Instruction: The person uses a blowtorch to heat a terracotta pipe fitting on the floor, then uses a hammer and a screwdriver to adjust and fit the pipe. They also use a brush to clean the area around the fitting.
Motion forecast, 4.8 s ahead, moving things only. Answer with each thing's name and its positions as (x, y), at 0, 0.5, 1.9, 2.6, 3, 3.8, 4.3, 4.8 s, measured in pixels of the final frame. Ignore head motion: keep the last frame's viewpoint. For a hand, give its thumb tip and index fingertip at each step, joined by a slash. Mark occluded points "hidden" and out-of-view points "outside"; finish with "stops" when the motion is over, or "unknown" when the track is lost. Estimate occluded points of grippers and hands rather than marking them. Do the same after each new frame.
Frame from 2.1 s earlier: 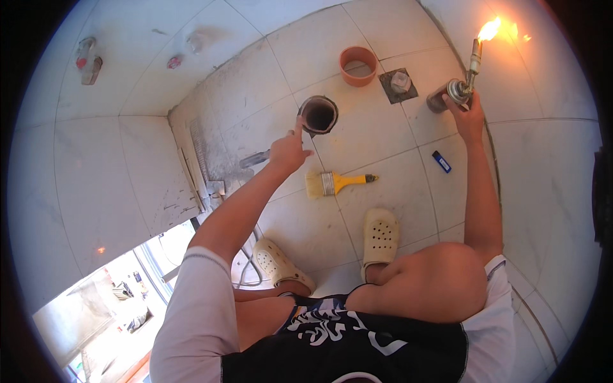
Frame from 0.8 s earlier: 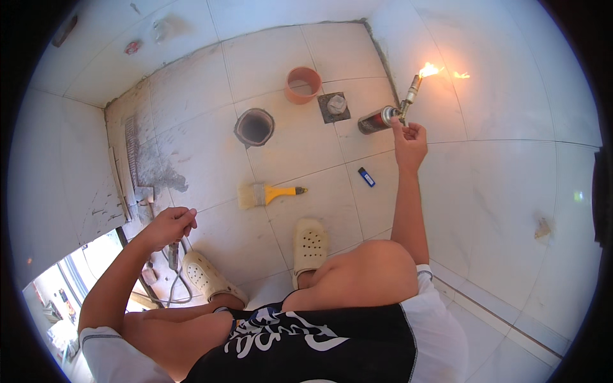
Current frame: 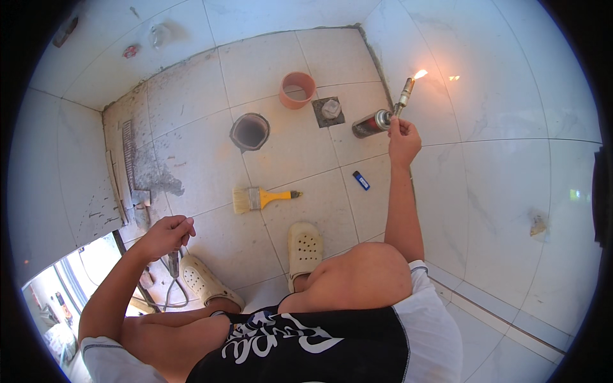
black-handled screwdriver: (173, 259) (179, 263) (316, 160) (335, 153) (330, 158) (341, 168) (340, 172) (342, 173)
terracotta pipe fitting: (297, 90) (297, 90) (297, 90) (293, 93) (246, 131) (251, 132) stops
left hand: (191, 220)/(191, 238) (198, 222)/(197, 240) (338, 215)/(343, 201) (300, 109)/(291, 76) (254, 143)/(231, 115) (252, 147)/(244, 115) stops
right hand: (394, 117)/(396, 122) (395, 117)/(395, 121) (311, 147)/(297, 160) (333, 151)/(333, 153) (335, 154)/(329, 157) (347, 165)/(341, 165) (348, 168)/(341, 169) (350, 169)/(343, 170)

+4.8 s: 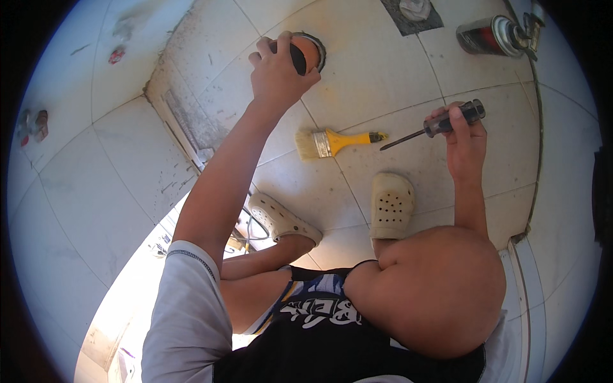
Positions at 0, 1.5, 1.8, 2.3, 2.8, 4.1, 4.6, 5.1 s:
black-handled screwdriver: (440, 124) (399, 78) (403, 64) stops
terracotta pipe fitting: (300, 55) (290, 65) (290, 65) (301, 62) (304, 58) stops
left hand: (312, 73)/(289, 37) (257, 49)/(264, 48) (293, 94)/(303, 93) (316, 110)/(326, 111) (328, 123)/(338, 122) (288, 53)/(286, 72) (300, 53)/(292, 77) (303, 43)/(288, 60)
right hand: (456, 111)/(446, 108) (389, 69)/(411, 61) (317, 61)/(328, 7) (317, 82)/(301, 39) (317, 79)/(304, 34) (308, 29)/(328, 33) (307, 30)/(320, 32) (294, 26)/(306, 14)

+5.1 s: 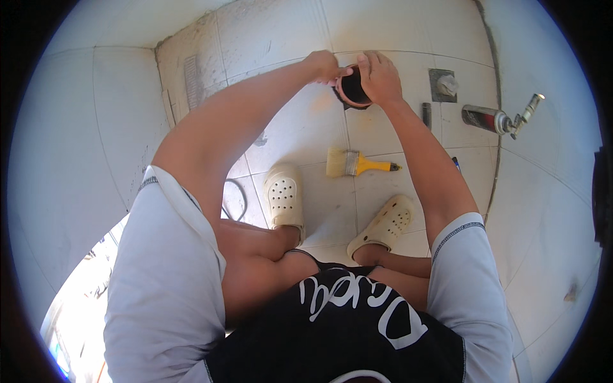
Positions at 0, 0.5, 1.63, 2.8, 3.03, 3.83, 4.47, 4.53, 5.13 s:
white-handled hammer: hidden hidden (192, 235) (399, 112) (403, 103) (379, 99) (373, 98) (375, 97) (396, 121)
left hand: (354, 74)/(330, 81) (354, 80)/(331, 82) (190, 231)/(198, 235) (357, 91)/(345, 99) (358, 90)/(350, 104) (358, 91)/(348, 104) (358, 92)/(349, 105) (356, 92)/(346, 104) (355, 107)/(355, 65)
right hand: (359, 58)/(366, 52) (354, 63)/(364, 48) (340, 153)/(342, 147) (398, 119)/(407, 120) (392, 115)/(400, 117) (378, 109)/(388, 106) (371, 111)/(382, 111) (374, 111)/(385, 111) (395, 125)/(402, 130)

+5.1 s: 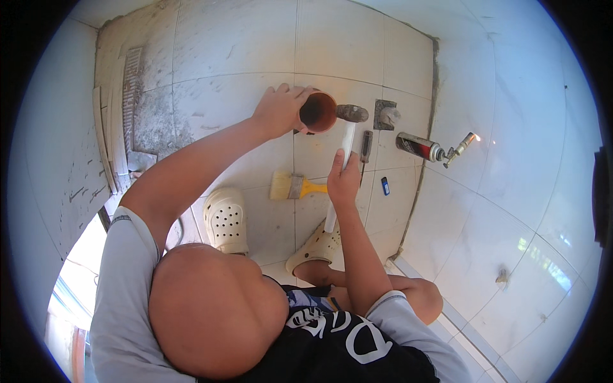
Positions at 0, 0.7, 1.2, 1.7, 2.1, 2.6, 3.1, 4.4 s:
white-handled hammer: (346, 149) (345, 132) (323, 126) (316, 146) (332, 164) (339, 165) (355, 155) (333, 128)
left hand: (301, 130)/(309, 88) (301, 129)/(307, 87) (294, 125)/(287, 78) (284, 90)/(297, 74) (306, 99)/(317, 93) (305, 98)/(316, 93) (303, 98)/(313, 93) (270, 75)/(258, 62)
right hand: (343, 152)/(346, 155) (340, 135)/(343, 139) (317, 131)/(322, 136) (310, 157)/(318, 159) (324, 174)/(331, 173) (333, 169)/(337, 171) (343, 154)/(344, 160) (323, 132)/(327, 139)

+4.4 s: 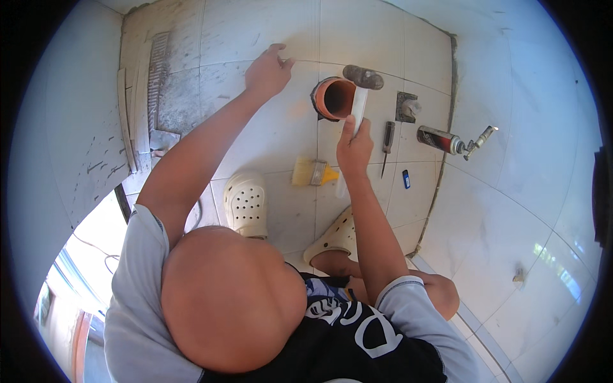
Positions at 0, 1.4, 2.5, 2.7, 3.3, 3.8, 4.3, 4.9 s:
gas canister blowtorch: (445, 142) (445, 142) (446, 138) (446, 140) (449, 143) (448, 143) (450, 143) (454, 105)
white-handled hammer: (356, 113) (380, 177) hidden hidden hidden hidden hidden hidden
left hand: (295, 61)/(283, 49) (188, 189)/(182, 172) (317, 287)/(277, 256) (308, 294)/(265, 260) (286, 300)/(244, 261) (294, 287)/(250, 251) (288, 280)/(246, 243) (254, 204)/(233, 162)
right hand: (347, 117)/(350, 125) (383, 182)/(387, 168) (457, 141)/(445, 147) (456, 138)/(445, 146) (462, 145)/(447, 150) (460, 146)/(446, 147) (441, 144)/(451, 142) (434, 96)/(451, 101)

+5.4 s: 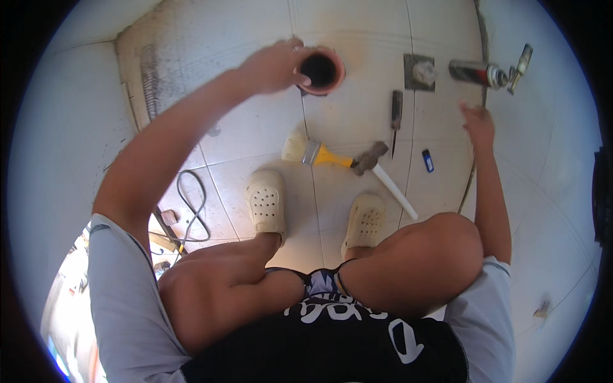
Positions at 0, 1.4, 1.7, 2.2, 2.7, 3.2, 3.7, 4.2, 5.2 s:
white-handled hammer: (385, 178) (358, 110) (342, 99) (347, 102) (325, 90) (328, 94) (343, 90) (362, 114) (328, 102)
left hand: (308, 77)/(310, 51) (309, 39)/(303, 37) (315, 49)/(308, 49) (316, 48)/(308, 49) (314, 65)/(298, 65) (314, 67)/(299, 64) (311, 62)/(303, 49) (307, 66)/(324, 47) (307, 64)/(293, 45)
right hand: (454, 109)/(470, 111) (359, 79)/(363, 87) (337, 63)/(348, 70) (347, 64)/(354, 73) (317, 56)/(332, 58) (319, 59)/(335, 56) (339, 55)/(353, 62) (362, 79)/(371, 86) (327, 65)/(337, 67)

